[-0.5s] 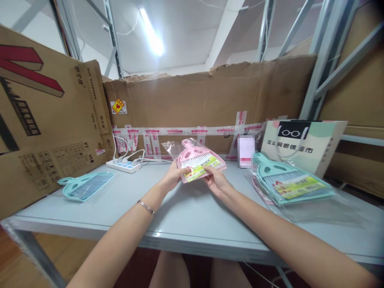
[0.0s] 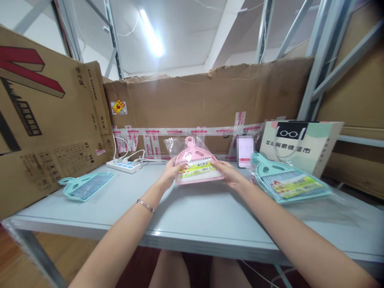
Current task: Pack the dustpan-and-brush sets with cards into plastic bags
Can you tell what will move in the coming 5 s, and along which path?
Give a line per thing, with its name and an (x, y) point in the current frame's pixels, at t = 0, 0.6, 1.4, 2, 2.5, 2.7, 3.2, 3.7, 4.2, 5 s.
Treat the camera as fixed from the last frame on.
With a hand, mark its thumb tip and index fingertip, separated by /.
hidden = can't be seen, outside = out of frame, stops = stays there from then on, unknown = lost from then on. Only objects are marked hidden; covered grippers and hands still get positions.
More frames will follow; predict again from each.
pink dustpan: (197, 164) (197, 174) (192, 166) (195, 162) (200, 147) (200, 143) (194, 151) (196, 158) (197, 161) (188, 163)
pink brush with white bristles: (195, 161) (195, 170) (191, 164) (194, 160) (198, 143) (199, 140) (194, 147) (197, 154) (197, 157) (186, 160)
yellow-green label card: (197, 167) (196, 174) (191, 165) (193, 160) (198, 144) (200, 141) (193, 150) (194, 159) (196, 166) (188, 162)
clear plastic bag: (188, 156) (192, 168) (191, 166) (194, 168) (198, 156) (198, 153) (192, 153) (194, 162) (195, 166) (191, 170)
left hand: (188, 165)/(184, 160) (186, 169)/(185, 169) (185, 169)/(184, 167) (186, 169)/(182, 162) (180, 168)/(190, 153) (177, 168)/(187, 152) (183, 160)/(179, 159) (183, 160)/(176, 165) (183, 174)/(186, 166) (181, 161)/(181, 163)
right hand: (208, 164)/(208, 164) (205, 172)/(204, 172) (206, 172)/(206, 171) (211, 171)/(211, 167) (218, 160)/(220, 157) (218, 159)/(220, 155) (208, 172)/(207, 151) (202, 174)/(206, 155) (206, 175)/(208, 153) (202, 171)/(200, 165)

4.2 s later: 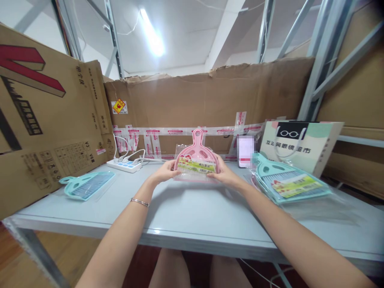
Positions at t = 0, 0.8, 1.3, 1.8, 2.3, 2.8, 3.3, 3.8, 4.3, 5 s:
pink dustpan: (197, 160) (188, 162) (193, 162) (206, 158) (230, 141) (195, 164) (191, 163) (182, 162) (169, 166) (171, 173)
pink brush with white bristles: (197, 157) (186, 159) (190, 159) (203, 156) (227, 139) (192, 161) (189, 160) (200, 153) (196, 168) (193, 183)
yellow-green label card: (197, 166) (189, 161) (194, 160) (206, 157) (222, 145) (195, 162) (213, 169) stops
clear plastic bag: (195, 166) (191, 170) (193, 170) (122, 154) (123, 161) (122, 166) stops
clear plastic bag: (307, 194) (307, 194) (307, 194) (307, 194) (307, 194) (307, 194) (307, 194) (307, 194) (307, 194) (296, 195)
left hand: (184, 174)/(186, 165) (181, 161)/(181, 162) (175, 153)/(182, 160) (129, 159)/(111, 163) (125, 156)/(95, 158) (189, 163)/(185, 160) (187, 163)/(180, 153) (170, 150)/(170, 142) (161, 166)/(161, 166) (167, 165)/(171, 165)
right hand: (206, 175)/(208, 153) (202, 170)/(200, 164) (201, 169)/(203, 163) (217, 161)/(216, 160) (235, 150)/(237, 152) (206, 161)/(207, 161) (205, 158)/(211, 148) (201, 156)/(197, 151) unknown

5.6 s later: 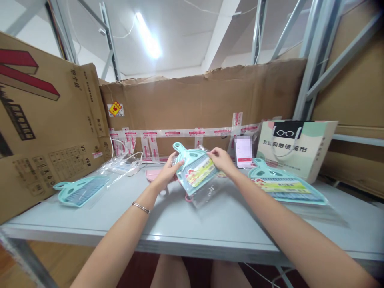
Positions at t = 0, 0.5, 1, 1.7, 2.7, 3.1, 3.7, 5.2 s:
teal dustpan: (196, 168) (186, 159) (203, 158) (193, 163) (163, 172) (164, 171) (164, 175) (164, 175)
teal brush with blue bristles: (193, 164) (184, 156) (201, 156) (193, 160) (193, 179) stops
yellow-green label card: (200, 172) (193, 165) (214, 159) hidden (227, 181) stops
clear plastic bag: (202, 182) (187, 164) (119, 155) (119, 167) (119, 167) (119, 167) (119, 167) hidden
teal dustpan: (283, 186) (283, 186) (283, 186) (283, 186) (283, 186) (277, 184) (192, 167) (227, 140)
teal brush with blue bristles: (278, 181) (278, 181) (278, 181) (278, 181) (278, 181) (274, 179) (190, 161) (226, 138)
yellow-green label card: (282, 186) (282, 186) (282, 186) (282, 186) (282, 186) (276, 186) (195, 167) (244, 171)
clear plastic bag: (292, 197) (292, 197) (292, 197) (292, 197) (292, 197) (282, 196) (200, 182) (124, 160)
left hand: (184, 161)/(180, 155) (174, 155)/(170, 162) (131, 157)/(114, 154) (181, 160)/(177, 151) (155, 169)/(161, 168) (164, 161)/(169, 162) (182, 159)/(180, 156) (134, 158)/(108, 153)
right hand: (209, 153)/(211, 156) (196, 165)/(197, 167) (214, 162)/(215, 161) (213, 155)/(214, 147) (238, 164)/(231, 160) (291, 175)/(296, 177) (205, 149)/(206, 150) (239, 146)/(235, 145)

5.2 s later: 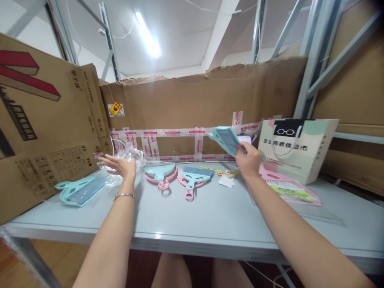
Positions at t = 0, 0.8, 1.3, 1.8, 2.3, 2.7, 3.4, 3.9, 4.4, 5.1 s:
teal dustpan: (227, 140) (173, 154) (165, 169) (154, 171) stops
teal brush with blue bristles: (226, 138) (199, 152) (194, 174) (198, 174) stops
clear plastic bag: (125, 160) (119, 167) (119, 167) (119, 167) (119, 167) (119, 167) (119, 167) (119, 167) hidden hidden
pink dustpan: (287, 188) (287, 188) (287, 188) (278, 186) (214, 163) (184, 158) (194, 162) (237, 150) (204, 150) (166, 149)
pink brush with white bristles: (282, 184) (282, 184) (282, 184) (274, 182) (211, 158) (182, 155) (191, 160) (235, 148) (202, 147) hidden
yellow-green label card: (291, 193) (291, 193) (291, 193) (278, 190) (218, 165) (188, 160) (203, 163) (239, 139) (237, 152) (236, 175)
clear plastic bag: (297, 201) (297, 201) (297, 201) (287, 200) (222, 178) (191, 168) (187, 157) (143, 149) (121, 167) (121, 167)
left hand: (135, 158)/(109, 154) (169, 153)/(165, 149) (157, 172)/(163, 168) (163, 159)/(167, 157) (183, 154)/(182, 153) (172, 152)/(169, 157) (167, 151)/(166, 160) (151, 153)/(140, 142) (182, 156)/(182, 148) (154, 145)/(155, 139)
right hand: (239, 146)/(235, 145) (200, 158)/(198, 153) (209, 173)/(201, 171) (296, 181)/(310, 186) (230, 150)/(235, 155) (204, 156)/(207, 156) (210, 165)/(217, 159) (244, 153)/(239, 147) (218, 156)/(222, 152) unknown

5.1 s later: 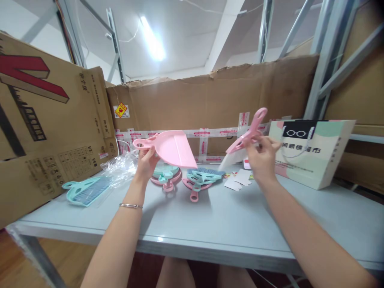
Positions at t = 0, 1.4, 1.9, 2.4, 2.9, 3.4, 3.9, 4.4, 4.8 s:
pink dustpan: (173, 149) (193, 193) (193, 188) (193, 187) (199, 187) (201, 189) stops
pink brush with white bristles: hidden (197, 173) (193, 178) (193, 179) (198, 180) stops
left hand: (158, 145)/(160, 138) (189, 162)/(191, 161) (191, 161)/(196, 157) (194, 164)/(197, 156) (196, 165)/(198, 157) (197, 164)/(200, 164) (198, 161)/(198, 167) (198, 162)/(200, 165) (198, 170)/(200, 171)

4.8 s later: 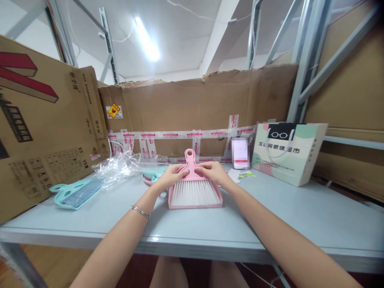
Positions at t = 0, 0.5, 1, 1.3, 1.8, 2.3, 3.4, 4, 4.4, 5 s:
pink dustpan: (194, 188) (191, 186) (190, 187) (191, 186) (192, 187) (194, 189) (193, 167) (196, 163) (198, 163) (193, 168)
pink brush with white bristles: (193, 181) (190, 179) (190, 180) (191, 179) (191, 181) (194, 182) (192, 162) (194, 159) (196, 159) (192, 164)
yellow-green label card: (233, 174) (230, 175) (229, 175) (229, 174) (224, 158) (230, 157) (196, 168) (198, 163) (199, 164) (195, 168)
left hand: (191, 171)/(193, 172) (187, 170)/(188, 171) (186, 170)/(188, 172) (187, 170)/(188, 172) (187, 171)/(188, 169) (188, 174)/(188, 176) (186, 169)/(183, 156) (173, 158)/(170, 151) (153, 171)/(147, 166) (150, 162)/(150, 160)
right hand: (195, 168)/(193, 170) (232, 181)/(232, 174) (233, 187)/(228, 175) (235, 180)/(230, 171) (228, 155)/(230, 152) (229, 148)/(229, 150) (211, 154)/(226, 145) (207, 162)/(207, 159) (208, 164)/(209, 160) (205, 165)/(204, 162)

